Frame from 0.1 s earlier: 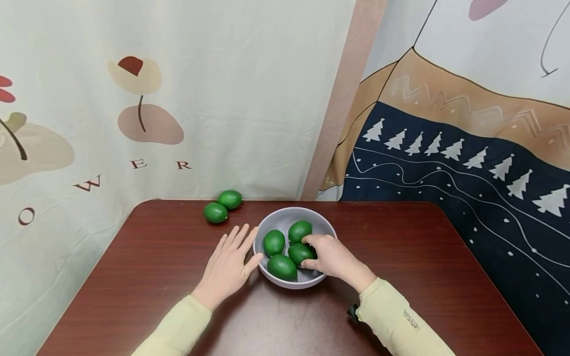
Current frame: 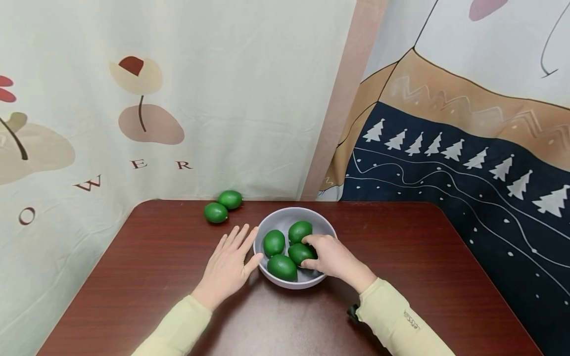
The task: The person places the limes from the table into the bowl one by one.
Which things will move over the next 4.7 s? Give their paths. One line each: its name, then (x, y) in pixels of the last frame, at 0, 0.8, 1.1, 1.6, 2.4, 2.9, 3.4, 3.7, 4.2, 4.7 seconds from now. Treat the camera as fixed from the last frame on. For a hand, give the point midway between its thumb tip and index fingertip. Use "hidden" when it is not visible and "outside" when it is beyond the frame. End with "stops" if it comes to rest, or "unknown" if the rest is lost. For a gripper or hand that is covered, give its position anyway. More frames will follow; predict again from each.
right hand: (294, 254) (296, 245) (299, 242) (308, 236) (321, 233) (325, 234) (326, 238) stops

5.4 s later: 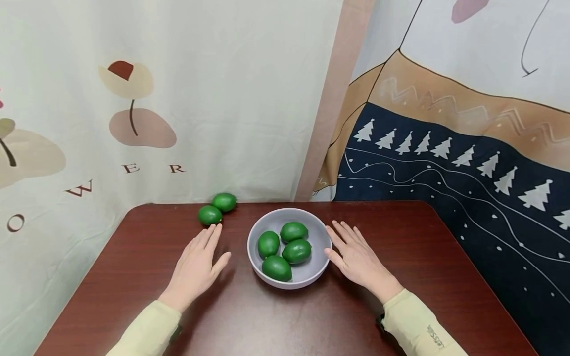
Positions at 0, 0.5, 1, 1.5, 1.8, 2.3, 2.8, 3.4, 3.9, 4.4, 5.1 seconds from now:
green lime: (210, 216) (210, 216) (210, 216) (210, 216) (210, 216) (212, 213) (212, 213) (212, 216) (213, 219) (217, 224) (223, 224)
left hand: (216, 240) (203, 231) (199, 224) (199, 213) (199, 210) (201, 208) (203, 211) (204, 215) (204, 219) (209, 223) (217, 224)

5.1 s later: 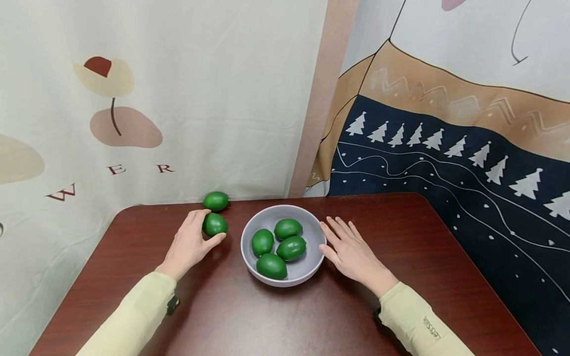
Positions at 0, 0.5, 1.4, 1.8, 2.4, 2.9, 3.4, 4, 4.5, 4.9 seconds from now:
green lime: (215, 224) (222, 223) (240, 224) (250, 228) (265, 233) (275, 234) (279, 235) (283, 242) stops
left hand: (209, 224) (217, 222) (234, 225) (246, 228) (261, 233) (271, 232) (274, 232) (279, 241) (279, 242) (276, 238)

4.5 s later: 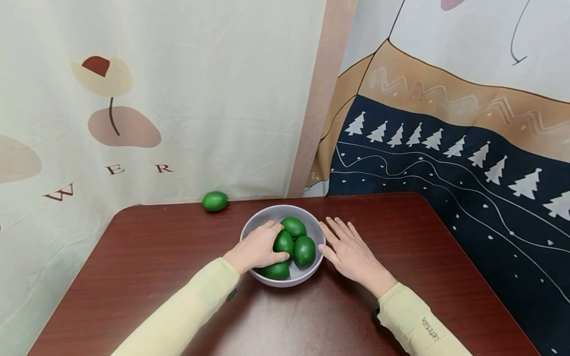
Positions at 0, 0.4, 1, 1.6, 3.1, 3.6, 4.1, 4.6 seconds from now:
left hand: (278, 242) (275, 238) (257, 227) (240, 220) (217, 212) (210, 209) (207, 205) (208, 200)

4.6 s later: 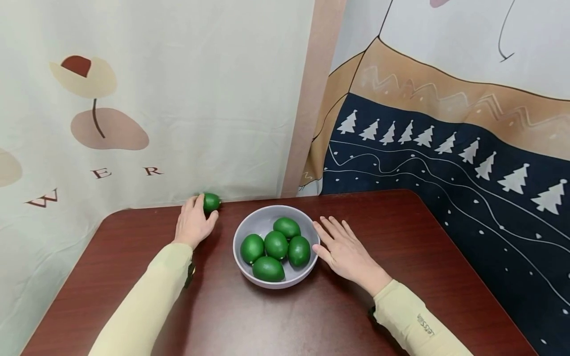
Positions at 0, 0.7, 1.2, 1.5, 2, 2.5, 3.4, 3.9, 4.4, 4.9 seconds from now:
green lime: (209, 203) (211, 205) (213, 207) (213, 209) (213, 214) (213, 221) (213, 233) (213, 240) stops
left hand: (199, 203) (205, 204) (207, 209) (208, 213) (208, 214) (208, 221) (209, 232) (210, 239) (211, 242) (210, 238)

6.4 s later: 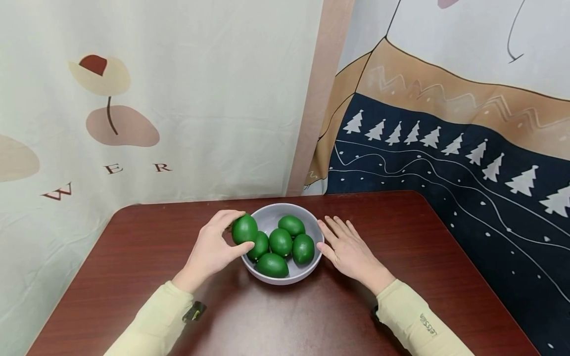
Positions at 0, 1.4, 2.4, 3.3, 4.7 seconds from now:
green lime: (244, 229) (279, 247) (286, 253) (293, 257) (294, 258)
left hand: (241, 230) (276, 249) (285, 254) (288, 256) (255, 256)

